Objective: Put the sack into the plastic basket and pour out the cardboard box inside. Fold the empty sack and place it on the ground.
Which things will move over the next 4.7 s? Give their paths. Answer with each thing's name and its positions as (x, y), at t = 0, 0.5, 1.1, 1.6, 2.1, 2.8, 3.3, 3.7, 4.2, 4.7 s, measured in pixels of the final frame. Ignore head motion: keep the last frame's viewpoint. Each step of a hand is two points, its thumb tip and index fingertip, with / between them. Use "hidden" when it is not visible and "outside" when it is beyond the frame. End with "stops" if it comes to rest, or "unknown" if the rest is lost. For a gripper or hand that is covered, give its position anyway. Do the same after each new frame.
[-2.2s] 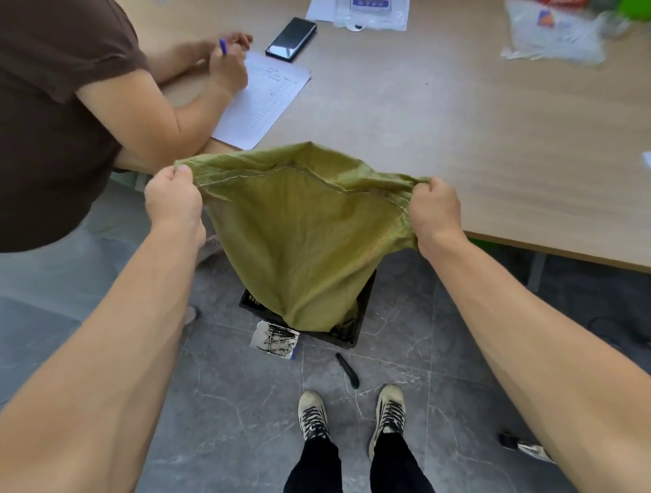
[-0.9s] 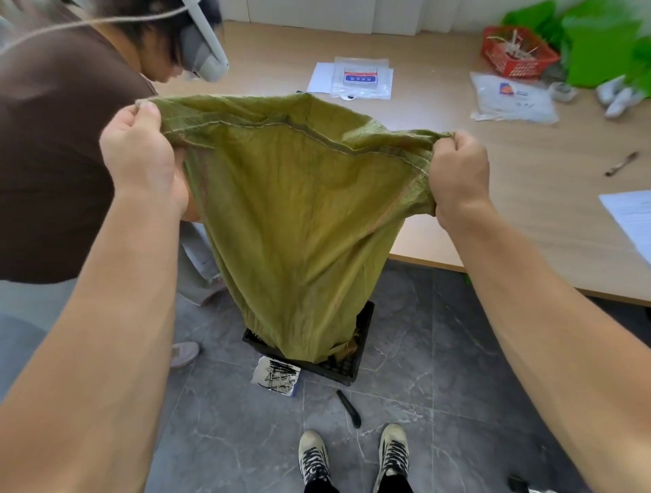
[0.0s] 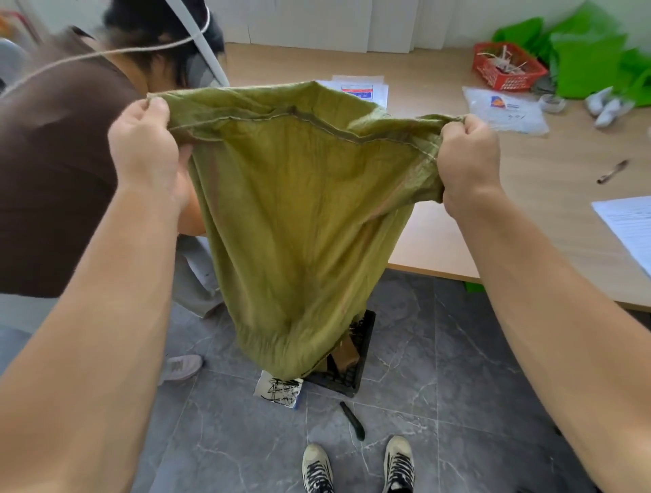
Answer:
green woven sack: (303, 213) (302, 199) (315, 165) (331, 181) (340, 136) (374, 116) (395, 126) (433, 138) (467, 192) (465, 169)
left hand: (162, 108)/(178, 98) (149, 87)/(166, 77) (171, 48)/(168, 21) (198, 69)/(201, 49) outside outside outside outside outside outside
right hand: (452, 132)/(439, 136) (466, 101)/(452, 106) (504, 61)/(489, 61) (501, 68)/(482, 64) (519, 0)/outside outside outside outside outside outside

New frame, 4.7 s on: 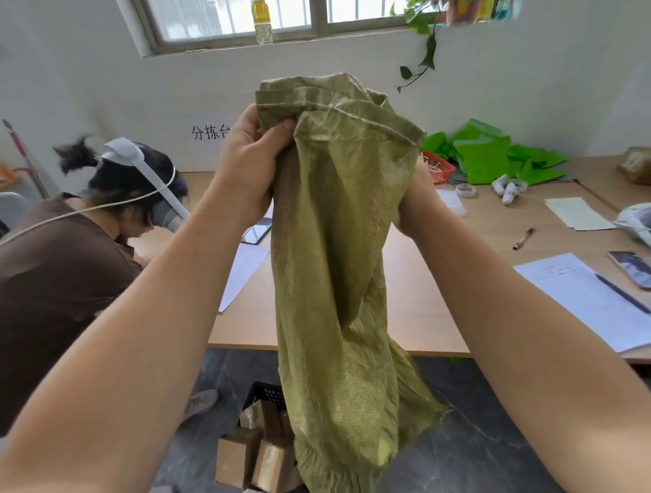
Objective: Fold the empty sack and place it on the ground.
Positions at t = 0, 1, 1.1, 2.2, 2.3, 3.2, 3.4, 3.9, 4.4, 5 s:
green woven sack: (341, 280) (344, 284) (351, 288) (359, 282) (352, 283) (345, 315) (348, 318) (351, 327) (332, 330) (356, 315)
left hand: (297, 128)/(297, 115) (313, 154)/(253, 98) (333, 176)/(296, 92) (325, 183)/(329, 177) (318, 169)/(329, 174) (337, 225)/(329, 166) (321, 219)/(316, 180) (313, 195)/(310, 192) (338, 198)/(320, 190) (317, 216)/(313, 193)
right hand: (377, 159)/(372, 165) (354, 167)/(355, 163) (350, 175)/(348, 171) (373, 166)/(357, 170) (365, 160)/(353, 169) (348, 208)/(349, 213) (342, 201)/(342, 193) (341, 263)/(326, 179) (357, 234)/(335, 214) (349, 242)/(341, 174)

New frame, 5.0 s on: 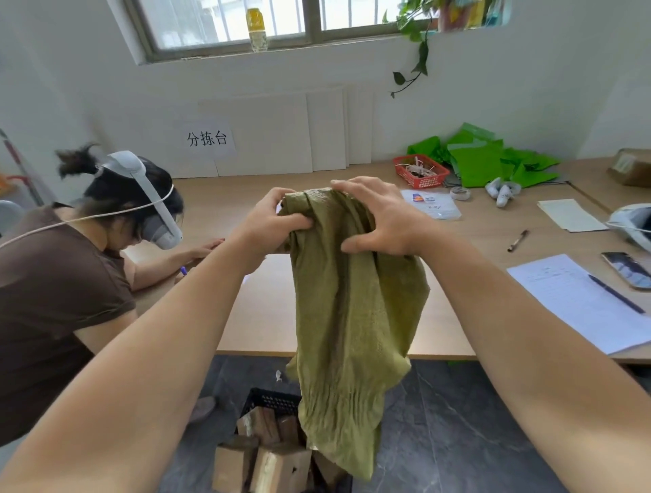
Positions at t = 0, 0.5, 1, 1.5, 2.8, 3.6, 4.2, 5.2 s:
green woven sack: (351, 320) (338, 338) (332, 324) (334, 324) (330, 326) (326, 315) (313, 319) (316, 320)
left hand: (311, 221)/(306, 199) (297, 219)/(315, 223) (307, 233)/(309, 204) (276, 205)/(286, 213) (296, 202)/(289, 211) (283, 207)/(278, 197) (275, 215)/(282, 227) (275, 206)/(272, 201)
right hand: (343, 247)/(334, 180) (346, 253)/(324, 203) (343, 235)/(341, 195) (342, 229)/(352, 172) (352, 248)/(359, 175) (348, 228)/(374, 165) (345, 241)/(363, 166) (355, 251)/(379, 164)

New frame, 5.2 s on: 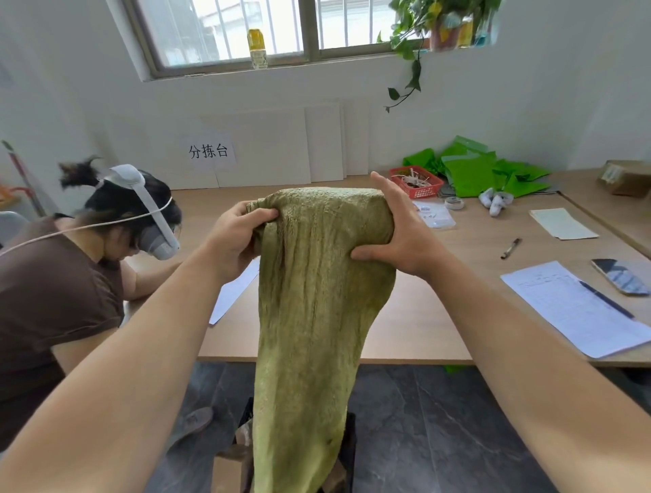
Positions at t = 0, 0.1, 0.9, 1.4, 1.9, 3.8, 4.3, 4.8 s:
green woven sack: (313, 320) (310, 320) (334, 311) (324, 300) (308, 315) (315, 245) (325, 250) (325, 240)
left hand: (275, 214)/(272, 209) (275, 214)/(274, 214) (282, 224)/(277, 198) (274, 212)/(272, 204) (266, 213)/(280, 220) unknown
right hand: (350, 254)/(372, 174) (353, 251)/(374, 172) (357, 215)/(401, 163) (341, 244)/(376, 158) (351, 240)/(379, 167) (344, 235)/(398, 150) (367, 227)/(374, 194) (368, 216)/(379, 181)

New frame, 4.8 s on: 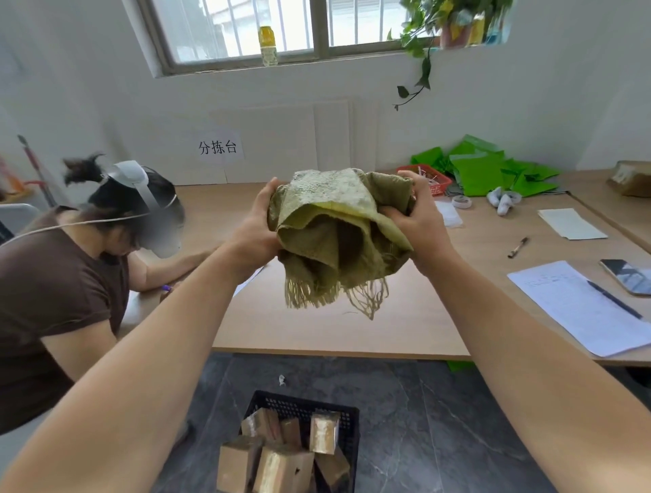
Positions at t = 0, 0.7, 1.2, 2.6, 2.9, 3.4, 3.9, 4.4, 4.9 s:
green woven sack: (338, 232) (326, 228) (332, 234) (397, 279) (400, 327) (391, 421) (392, 468) (384, 484) (371, 473)
left hand: (306, 242)/(283, 180) (281, 190)/(304, 217) (287, 243)/(287, 201) (365, 287)/(358, 264) (376, 319)/(366, 313) (370, 427)/(358, 413) (374, 475)/(373, 463) outside/(360, 484) outside/(352, 492)
right hand: (380, 209)/(392, 175) (371, 230)/(378, 163) (367, 242)/(397, 178) (444, 281)/(447, 271) (446, 329)/(444, 318) (426, 415)/(443, 393) (420, 461)/(422, 450) (402, 468)/(404, 460) (384, 458)/(392, 448)

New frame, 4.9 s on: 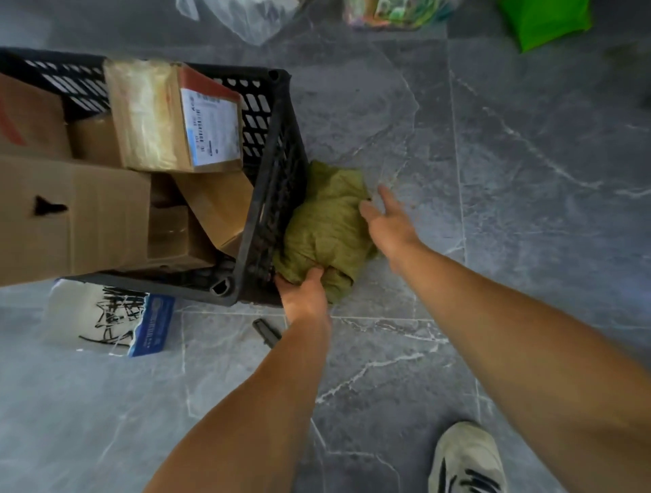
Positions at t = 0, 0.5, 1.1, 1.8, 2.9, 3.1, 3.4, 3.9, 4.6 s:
dark green utility knife: (267, 332) (267, 332) (290, 363) (280, 355) (316, 421) hidden hidden hidden hidden
left hand: (320, 263)/(283, 261) (318, 266)/(301, 269) (267, 327)/(273, 329) (255, 327)/(277, 338) (242, 218)/(347, 320) unknown
right hand: (355, 196)/(375, 184) (348, 212)/(360, 194) (287, 329)/(283, 327) (283, 341)/(279, 351) (339, 382)/(273, 338) unknown

